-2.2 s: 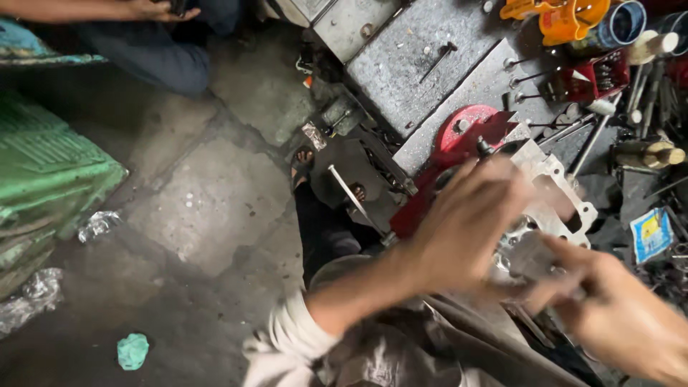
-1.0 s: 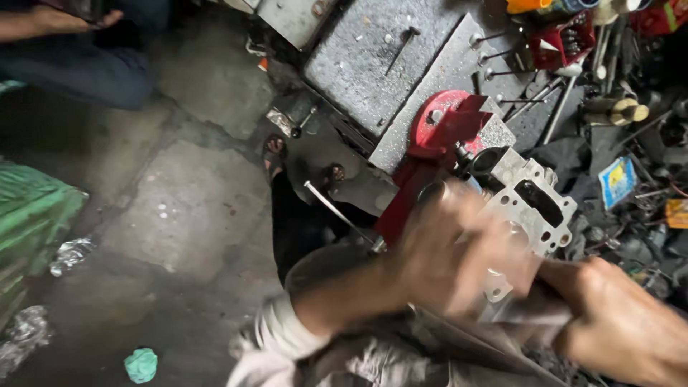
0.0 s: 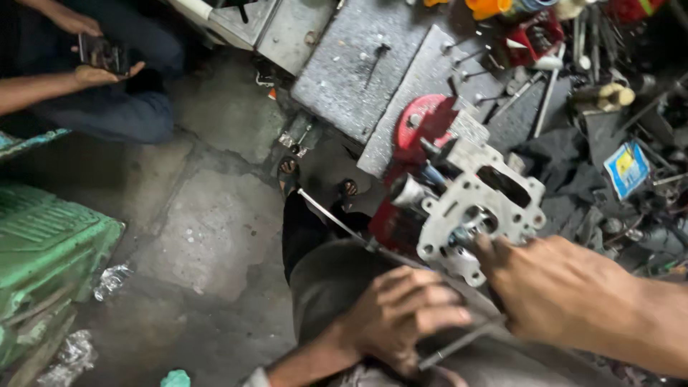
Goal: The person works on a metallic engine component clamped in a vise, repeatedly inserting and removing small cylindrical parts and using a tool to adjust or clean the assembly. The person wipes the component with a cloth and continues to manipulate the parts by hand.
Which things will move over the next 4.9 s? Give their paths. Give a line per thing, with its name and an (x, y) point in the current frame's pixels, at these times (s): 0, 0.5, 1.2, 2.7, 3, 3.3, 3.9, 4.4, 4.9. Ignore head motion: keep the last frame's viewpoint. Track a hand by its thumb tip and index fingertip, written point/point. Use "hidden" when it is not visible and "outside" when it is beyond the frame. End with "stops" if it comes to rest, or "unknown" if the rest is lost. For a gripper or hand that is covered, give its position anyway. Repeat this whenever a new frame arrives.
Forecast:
steel T-handle valve seat cutter: (486, 263) (526, 253) (476, 263) (493, 293) (500, 267) (496, 264) (472, 266) (513, 260) (487, 245)
left hand: (456, 356)/(459, 307) (621, 208)/(592, 159) (448, 353)/(430, 312) (434, 324)/(458, 264) (590, 205)/(587, 179) (649, 251)/(620, 190) (435, 352)/(429, 295) (596, 198)/(561, 185) (506, 318)/(473, 315)
right hand: (524, 295)/(520, 273) (530, 250)/(500, 251) (512, 284)/(507, 258) (502, 310)/(501, 284) (502, 261)/(493, 271) (575, 267)/(515, 243) (512, 293)/(513, 281) (506, 246)/(478, 256) (532, 276)/(516, 207)

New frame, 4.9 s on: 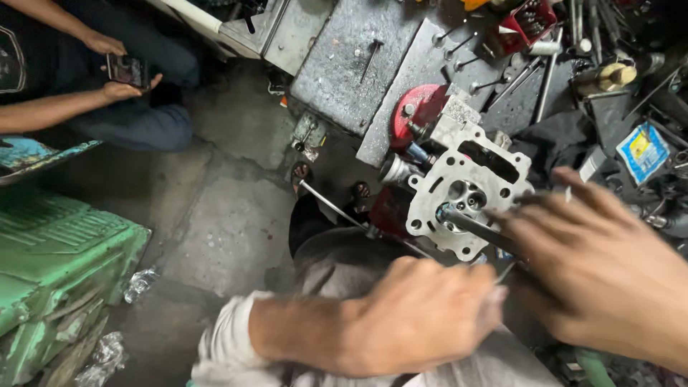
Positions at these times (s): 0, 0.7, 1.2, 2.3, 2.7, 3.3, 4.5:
steel T-handle valve seat cutter: (486, 233) (518, 262) (516, 241) (531, 117) stops
black cloth rag: (570, 145) (570, 145) (570, 145) (558, 159) hidden hidden (491, 229)
left hand: (498, 296)/(468, 297) (592, 200)/(570, 147) unknown
right hand: (527, 258)/(508, 191) (490, 243)/(456, 255) (610, 270)/(536, 237) (542, 153)/(574, 136) unknown

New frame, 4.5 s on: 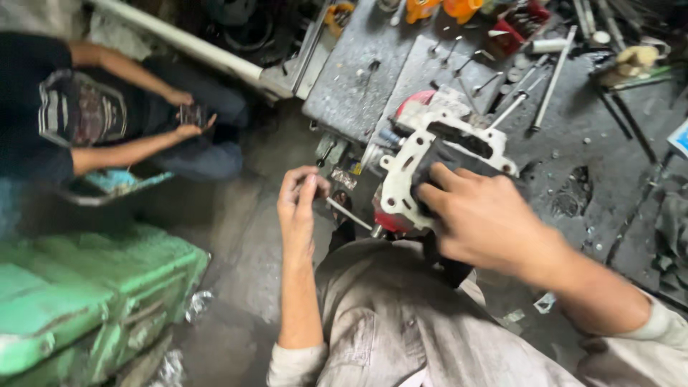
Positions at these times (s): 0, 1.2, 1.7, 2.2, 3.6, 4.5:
black cloth rag: (451, 199) (581, 159) stops
steel engine valve: (487, 83) (605, 132) (487, 192) (469, 183) (428, 192) (426, 189)
left hand: (310, 181)/(313, 176) (360, 179)/(366, 159) (391, 168)/(388, 158) (401, 179)/(395, 155) (399, 171)/(401, 154) (395, 173)/(398, 151)
right hand: (459, 243)/(444, 214) (590, 151)/(648, 121) (481, 198)/(524, 181) (460, 184)/(490, 182) (426, 222)/(436, 200) (428, 228)/(430, 204)

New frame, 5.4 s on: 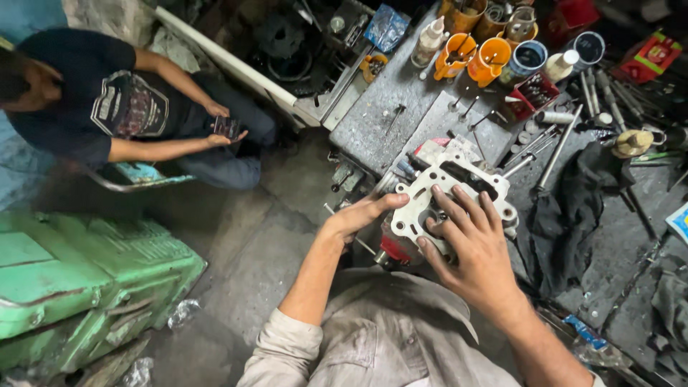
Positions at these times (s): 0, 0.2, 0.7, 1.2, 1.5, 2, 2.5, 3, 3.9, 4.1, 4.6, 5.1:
left hand: (402, 201)/(408, 195) (400, 201)/(411, 194) (400, 200)/(405, 192) (404, 200)/(417, 203) (403, 200)/(409, 185) (405, 202)/(419, 201) (397, 201)/(414, 194) (402, 199)/(412, 192) (398, 194)/(420, 196) (401, 195)/(410, 184) (398, 193)/(408, 193) (400, 192)/(405, 182)
right hand: (421, 244)/(430, 229) (422, 244)/(430, 229) (418, 248)/(429, 226) (427, 244)/(433, 227) (423, 245)/(430, 229) (427, 246)/(429, 226) (432, 255)/(421, 224) (429, 247)/(425, 222) (434, 247)/(427, 219) (430, 243)/(427, 216) (446, 243)/(444, 219) (463, 231)/(459, 215)

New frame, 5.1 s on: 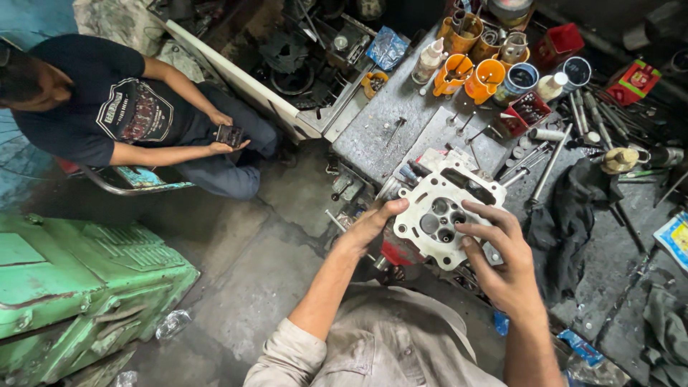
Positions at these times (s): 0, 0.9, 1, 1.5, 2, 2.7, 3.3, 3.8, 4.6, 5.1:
steel engine valve: (429, 224) (432, 224) (432, 224) (438, 225) (432, 225) (432, 225) (432, 225) (435, 226) (490, 175) (509, 157)
left hand: (402, 204)/(406, 195) (406, 206)/(417, 205) (406, 206)/(417, 204) (409, 208)/(413, 203) (404, 208)/(408, 196) (402, 209)/(403, 196) (399, 207)/(399, 195) (400, 207)/(402, 193) (405, 207)/(408, 197) (408, 211)/(408, 196)
right hand: (465, 242)/(461, 227) (438, 231)/(438, 210) (443, 236)/(437, 219) (448, 256)/(458, 214) (460, 241)/(475, 219) (450, 248)/(475, 216) (464, 242)/(483, 218) (427, 262)/(432, 219) (659, 138)/(661, 130) (501, 153)/(502, 150)

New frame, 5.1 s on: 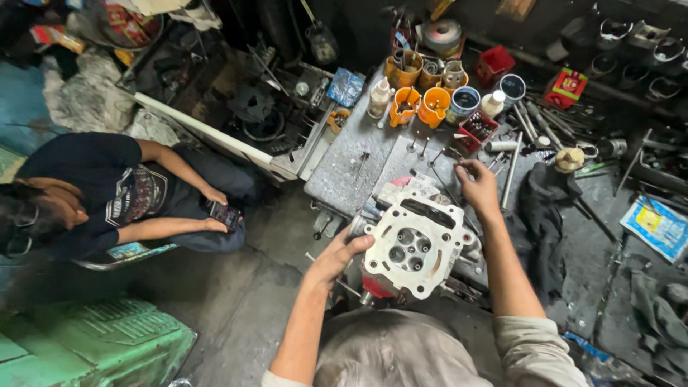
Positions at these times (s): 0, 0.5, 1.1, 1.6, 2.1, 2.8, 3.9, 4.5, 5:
steel engine valve: (437, 157) (437, 157) (462, 82) (456, 205) (437, 217) (410, 232) (401, 235) stops
left hand: (371, 240)/(373, 223) (304, 284)/(310, 253) (289, 274)/(299, 257) (361, 236)/(371, 227) (370, 231)/(381, 230) (369, 230)/(377, 222) (365, 231)/(369, 219) (365, 232)/(368, 216) (365, 231)/(366, 212)
right hand: (457, 167)/(458, 163) (458, 157)/(465, 149) (445, 94)/(456, 92) (457, 207)/(488, 162) (427, 233)/(443, 220) (407, 262)/(410, 237) (413, 265)/(410, 237) (424, 251)/(420, 241) (411, 265)/(400, 242)

